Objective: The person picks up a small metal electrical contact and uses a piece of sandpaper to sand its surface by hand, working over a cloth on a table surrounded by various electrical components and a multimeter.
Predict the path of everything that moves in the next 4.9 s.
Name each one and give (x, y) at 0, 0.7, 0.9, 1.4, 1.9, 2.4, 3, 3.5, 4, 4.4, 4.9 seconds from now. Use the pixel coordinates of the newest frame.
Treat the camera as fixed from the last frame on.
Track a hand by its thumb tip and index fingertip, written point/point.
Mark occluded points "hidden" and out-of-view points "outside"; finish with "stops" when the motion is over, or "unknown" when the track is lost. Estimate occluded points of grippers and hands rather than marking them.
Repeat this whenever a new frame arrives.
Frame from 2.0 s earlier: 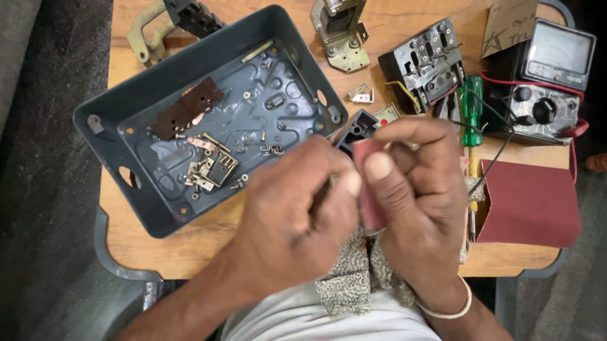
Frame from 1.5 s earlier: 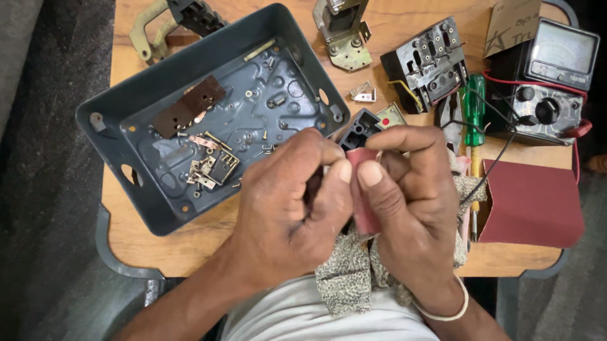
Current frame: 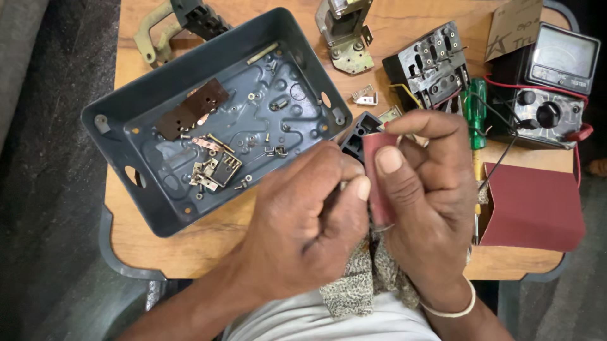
folded red sandpaper piece: (378, 181) (366, 192) (375, 183) (368, 184) (360, 191) (359, 190) (361, 190) (369, 188) (374, 180) (359, 195) (366, 193)
left hand: (358, 187)/(354, 189) (348, 161)/(345, 170) (355, 180)/(352, 186) (347, 173)/(342, 181) (336, 159)/(336, 168) (335, 158)/(335, 167) (340, 160)/(340, 169) (347, 170)/(345, 176) (349, 167)/(344, 182) (334, 159)/(335, 165) (346, 168)/(342, 177)
right hand: (382, 155)/(390, 137) (378, 160)/(385, 140) (381, 158)/(391, 135) (373, 157)/(381, 139) (370, 161)/(375, 141) (370, 157)/(378, 135) (371, 158)/(377, 138) (377, 157)/(386, 134) (376, 154)/(383, 130) (372, 164)/(382, 142) (376, 162)/(383, 144)

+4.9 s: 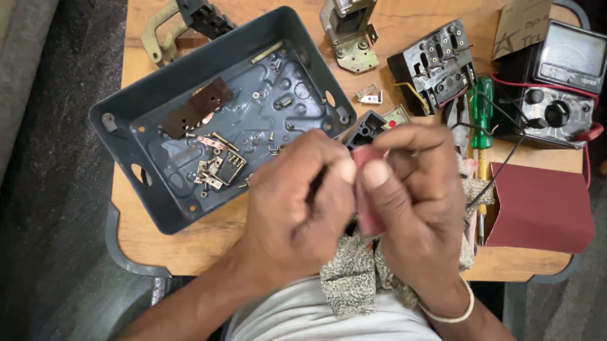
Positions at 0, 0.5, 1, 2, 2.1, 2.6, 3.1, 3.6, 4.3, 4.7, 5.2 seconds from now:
folded red sandpaper piece: (367, 191) (386, 170) (402, 178) (366, 186) (362, 192) (361, 196) (373, 181) (369, 185) (363, 198) (382, 175) (382, 175)
small metal electrical contact: hidden (363, 173) (355, 156) hidden hidden hidden (356, 172) (352, 169) (357, 170) (360, 170) (362, 173)
left hand: (346, 166)/(343, 175) (348, 170)/(345, 183) (341, 163)/(344, 169) (352, 176)/(349, 179) (349, 173)/(346, 174) (349, 172)/(344, 176) (353, 178)/(347, 178) (344, 169)/(349, 167) (343, 171)/(347, 173) (346, 172)/(349, 176) (352, 175)/(347, 178)
right hand: (377, 160)/(385, 142) (395, 146)/(405, 129) (414, 156)/(421, 116) (377, 157)/(394, 131) (373, 161)/(389, 136) (373, 166)/(392, 141) (379, 159)/(396, 134) (377, 157)/(395, 135) (377, 166)/(390, 145) (384, 158)/(401, 137) (386, 157)/(408, 139)

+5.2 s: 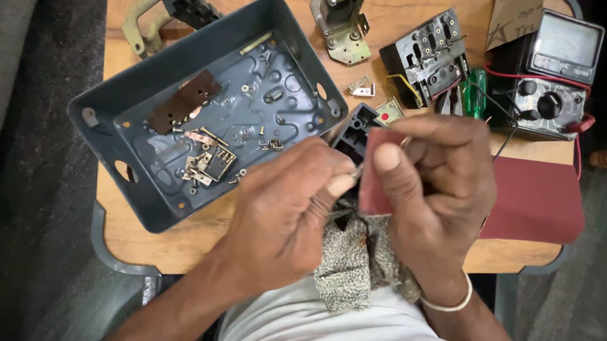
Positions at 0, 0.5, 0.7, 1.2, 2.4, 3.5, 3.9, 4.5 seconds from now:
folded red sandpaper piece: (377, 174) (373, 176) (359, 189) (352, 196) (365, 183) (394, 180) (358, 193) (360, 191)
small metal electrical contact: (356, 173) (356, 174) (345, 166) (342, 160) (347, 169) (352, 176) (344, 171) (349, 171)
left hand: (345, 175)/(341, 178) (346, 182)/(344, 181) (342, 169)/(340, 168) (332, 169)/(331, 169) (326, 171)/(335, 179) (334, 173)/(338, 199) (326, 165)/(327, 200) (333, 172)/(332, 206)
right hand: (380, 156)/(401, 138) (383, 153)/(405, 138) (372, 162)/(392, 146) (367, 167)/(385, 146) (366, 170)/(366, 151) (407, 164)/(413, 144) (376, 173)/(394, 155) (377, 175)/(400, 154)

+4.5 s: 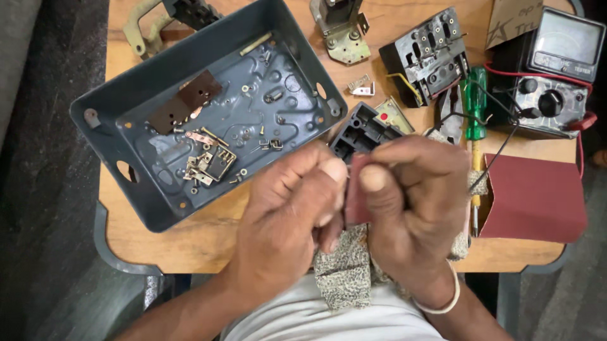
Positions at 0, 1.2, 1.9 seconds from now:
folded red sandpaper piece: (359, 189) (369, 199) (374, 193)
left hand: (333, 170)/(331, 205) (343, 181)/(337, 205) (353, 196)/(343, 209)
right hand: (377, 173)/(400, 152) (384, 167)/(392, 152) (380, 161)/(379, 148)

